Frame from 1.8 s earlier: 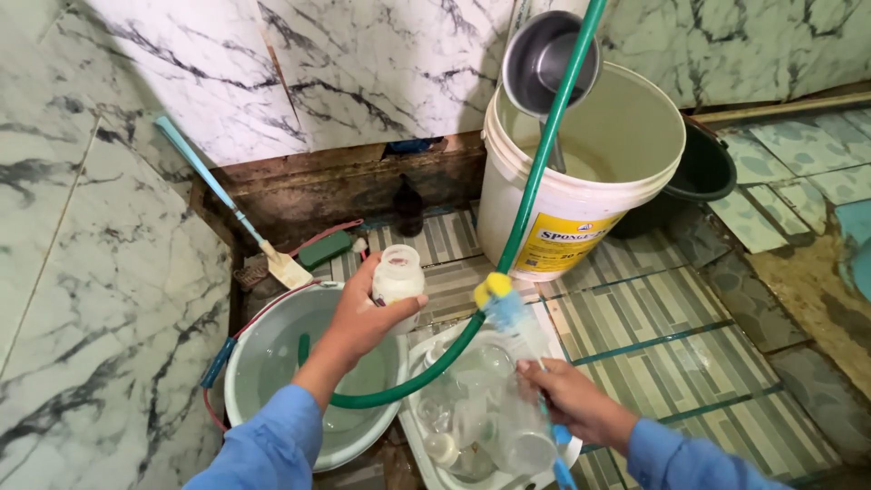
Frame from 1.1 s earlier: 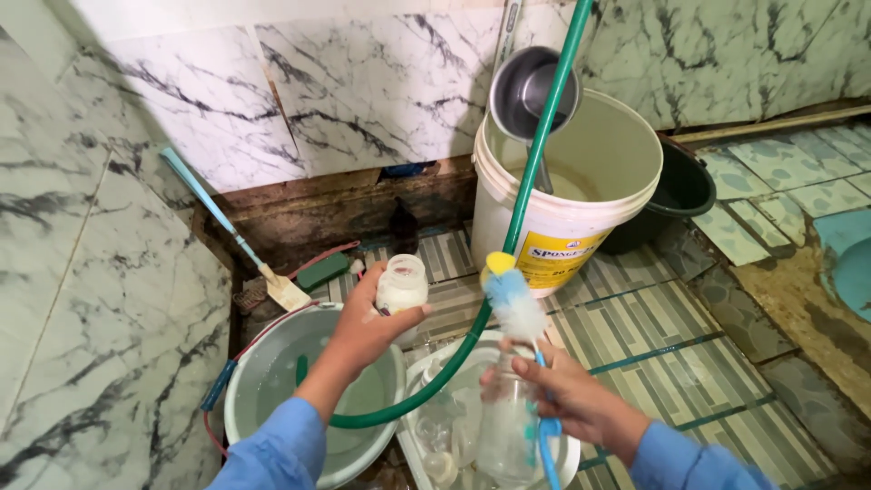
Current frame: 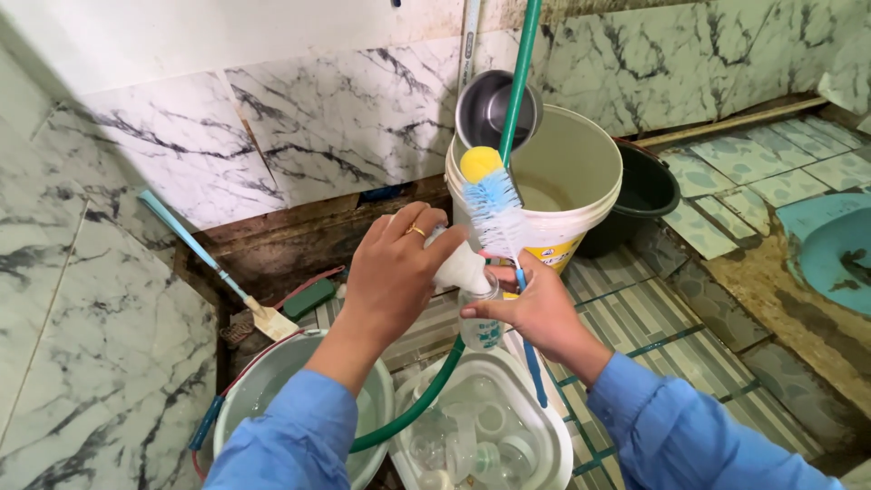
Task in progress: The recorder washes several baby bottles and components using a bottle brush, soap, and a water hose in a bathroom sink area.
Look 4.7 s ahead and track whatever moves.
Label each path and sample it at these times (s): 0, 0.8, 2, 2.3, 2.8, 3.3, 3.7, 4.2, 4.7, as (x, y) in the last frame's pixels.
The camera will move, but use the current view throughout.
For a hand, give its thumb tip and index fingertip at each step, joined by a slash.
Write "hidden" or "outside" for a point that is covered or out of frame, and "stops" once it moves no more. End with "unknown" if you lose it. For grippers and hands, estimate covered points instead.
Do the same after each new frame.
clear baby bottle with blue label: (457, 261) (446, 220) (340, 376) (344, 306) (341, 291) (326, 319) (314, 339) (328, 368) (224, 402)
clear baby bottle with teal print: (480, 313) (473, 305) (487, 327) (496, 324) (504, 325) (501, 323) (499, 323) (495, 320) (425, 307)
blue bottle brush with yellow sponge tip: (517, 265) (512, 263) (528, 288) (540, 285) (550, 284) (547, 284) (544, 282) (545, 281) (474, 262)
left hand: (426, 268)/(457, 230) (466, 252)/(485, 228) (348, 400)/(336, 358) (326, 277)/(350, 291) (324, 261)/(348, 270) (326, 410)/(331, 399) (297, 325)/(319, 324) (342, 343)/(323, 327) (443, 345)/(422, 273)
right hand: (469, 315)/(477, 256) (462, 303)/(474, 257) (486, 315)/(497, 278) (496, 308)/(503, 272) (505, 307)/(515, 271) (502, 308)/(511, 269) (499, 306)/(509, 269) (497, 309)/(505, 265) (437, 290)/(439, 255)

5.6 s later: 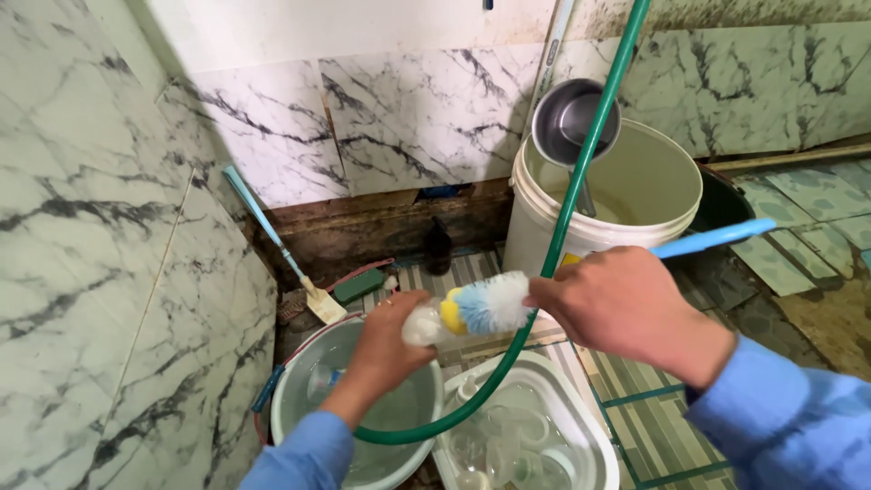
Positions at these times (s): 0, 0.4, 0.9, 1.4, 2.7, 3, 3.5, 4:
clear baby bottle with teal print: (423, 327) (415, 343) (448, 323) (444, 315) (471, 257) (484, 264) (484, 271) (492, 275)
blue bottle brush with yellow sponge tip: (572, 279) (542, 296) (528, 301) (512, 321) (561, 255) (575, 270) (581, 274) (589, 283)
left hand: (431, 349)/(427, 297) (423, 370)/(425, 319) (443, 349)/(448, 302) (435, 339)/(440, 291) (467, 280)/(473, 245) (477, 284)/(479, 241) (487, 296)/(478, 252) (497, 293)/(466, 250)
right hand: (533, 306)/(546, 296) (524, 326)/(514, 316) (503, 330)/(493, 306) (526, 339)/(526, 335) (558, 275)/(553, 277) (596, 284)/(587, 277) (601, 291)/(601, 283) (601, 298)/(602, 297)

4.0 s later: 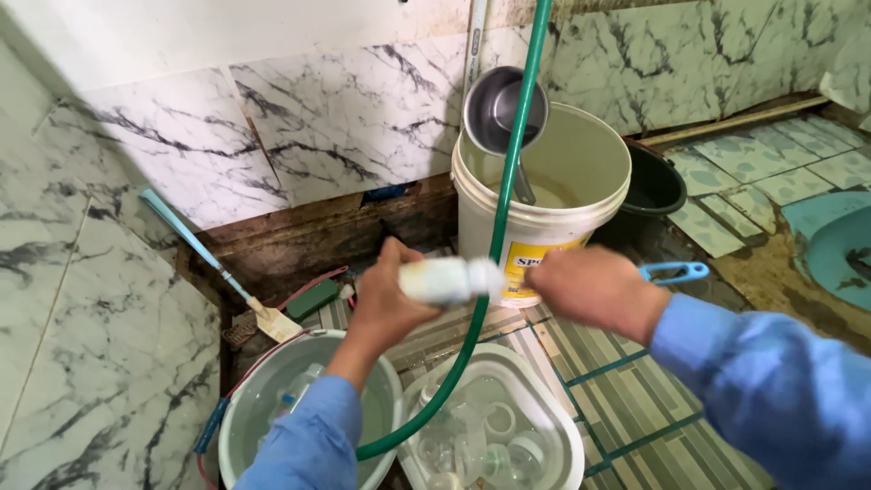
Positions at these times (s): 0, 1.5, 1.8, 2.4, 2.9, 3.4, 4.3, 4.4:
clear baby bottle with teal print: (438, 280) (420, 248) (432, 255) (440, 278) (424, 264) (427, 272) (412, 293) (409, 300)
blue bottle brush with yellow sponge tip: (533, 278) (515, 189) (511, 202) (531, 221) (512, 218) (509, 229) (491, 284) (482, 308)
left hand: (445, 298)/(408, 258) (438, 279)/(405, 240) (456, 281)/(422, 250) (449, 306)/(423, 268) (436, 290)/(412, 247) (437, 301)/(409, 257) (414, 315)/(402, 274) (413, 320)/(400, 277)
right hand: (546, 291)/(547, 290) (548, 185)/(560, 181) (539, 206)/(537, 199) (556, 220)/(563, 213) (542, 218)/(543, 211) (538, 231)/(537, 223) (525, 296)/(518, 283) (516, 326)/(515, 309)

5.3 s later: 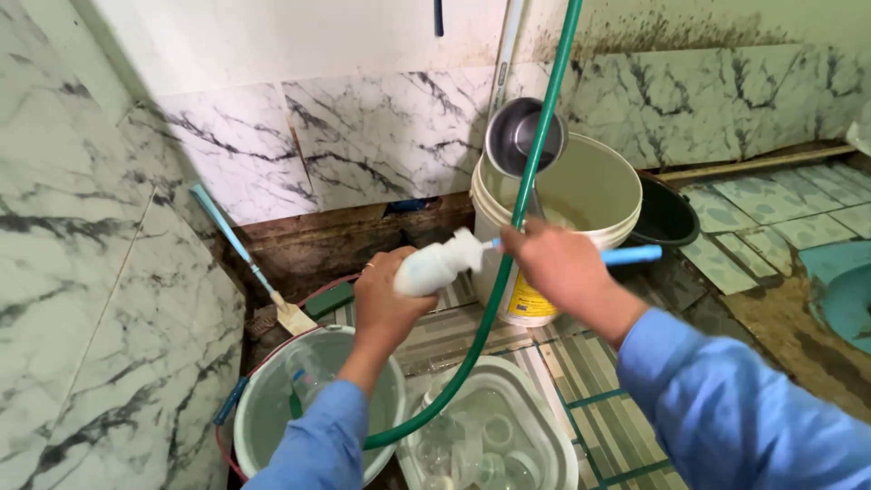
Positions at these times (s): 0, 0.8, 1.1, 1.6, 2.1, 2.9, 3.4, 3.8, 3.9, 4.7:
clear baby bottle with teal print: (429, 268) (434, 312) (413, 305) (412, 300) (420, 321) (412, 324) (403, 328) (406, 323) (410, 321) (410, 314)
blue bottle brush with yellow sponge tip: (504, 244) (514, 299) (511, 250) (639, 279) (522, 393) (536, 415) stops
left hand: (433, 297)/(415, 256) (437, 336)/(423, 292) (422, 335)/(402, 308) (438, 325)/(416, 297) (445, 340)/(425, 313) (436, 344)/(416, 311) (427, 349)/(406, 312) (430, 348)/(413, 317) (432, 346)/(414, 311) (435, 340)/(416, 304)
right hand: (512, 253)/(514, 243) (502, 307)/(522, 305) (508, 259)/(512, 250) (653, 283)/(642, 295) (534, 408)/(530, 394) (504, 417)/(495, 398) (444, 469)/(420, 438) (458, 457)/(440, 425) (460, 446)/(444, 408) (478, 404)/(479, 426)

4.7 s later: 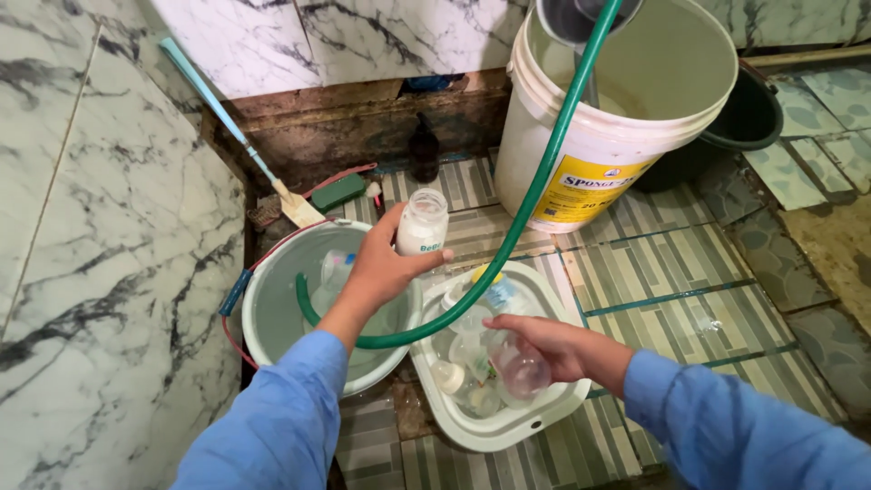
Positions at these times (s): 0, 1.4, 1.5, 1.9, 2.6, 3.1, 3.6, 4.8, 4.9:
clear baby bottle with teal print: (422, 225) (482, 121) (482, 122) (486, 112) (505, 69) (375, 223) (383, 280) (418, 188) (389, 211)
short clear baby bottle: (519, 362) (511, 199) (509, 200) (510, 198) (517, 194) (509, 211) (519, 222) (563, 209) (563, 209)
left hand: (449, 256)/(429, 214) (446, 128)/(490, 86) (440, 126)/(485, 82) (448, 105)/(496, 71) (510, 97)/(538, 83) (389, 255)/(371, 204) (365, 273)/(380, 250) (420, 161)/(416, 169) (402, 232)/(382, 191)
right hand: (492, 323)/(490, 345) (484, 229)/(489, 167) (482, 229)/(488, 168) (485, 230)/(489, 165) (490, 227)/(499, 159) (487, 239)/(493, 184) (500, 247)/(505, 198) (543, 229)/(549, 175) (544, 228)/(549, 175)

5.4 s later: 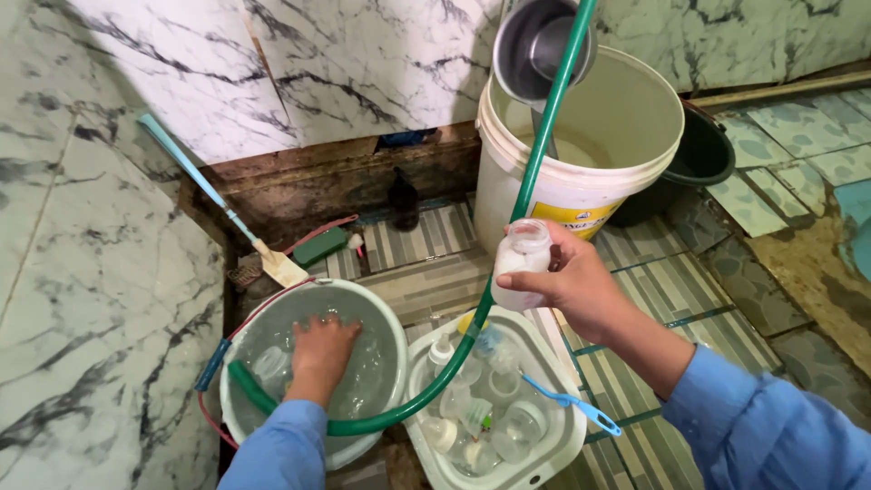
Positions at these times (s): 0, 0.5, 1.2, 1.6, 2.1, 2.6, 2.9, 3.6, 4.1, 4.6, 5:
clear baby bottle with teal print: (363, 280) (365, 283) (407, 282) (409, 283) (345, 354) (398, 402) stops
short clear baby bottle: (521, 264) (520, 261) (525, 258) (526, 261) (531, 267) (535, 274) (535, 282) (585, 261) (607, 263) (573, 300) (563, 342)
green water hose: (519, 214) (519, 214) (519, 214) (519, 214) (519, 214) (519, 214) (552, 239) (577, 360) (637, 342) (607, 351) (643, 328)
left hand: (337, 342)/(356, 325) (367, 269)/(357, 258) (407, 267)/(394, 240) (415, 275)/(390, 239) (327, 361)/(343, 313) (275, 355)/(288, 340) (296, 444)/(314, 411) (380, 327)/(347, 357) (445, 335)/(432, 348) (441, 371)/(415, 377) (493, 438)/(449, 369)
right hand: (505, 283)/(507, 233) (505, 278)/(507, 227) (509, 276)/(511, 226) (511, 280)/(511, 228) (515, 285)/(516, 234) (519, 294)/(517, 241) (519, 302)/(516, 247) (573, 277)/(572, 220) (592, 273)/(599, 228) (563, 310)/(563, 268) (556, 358)/(546, 315)

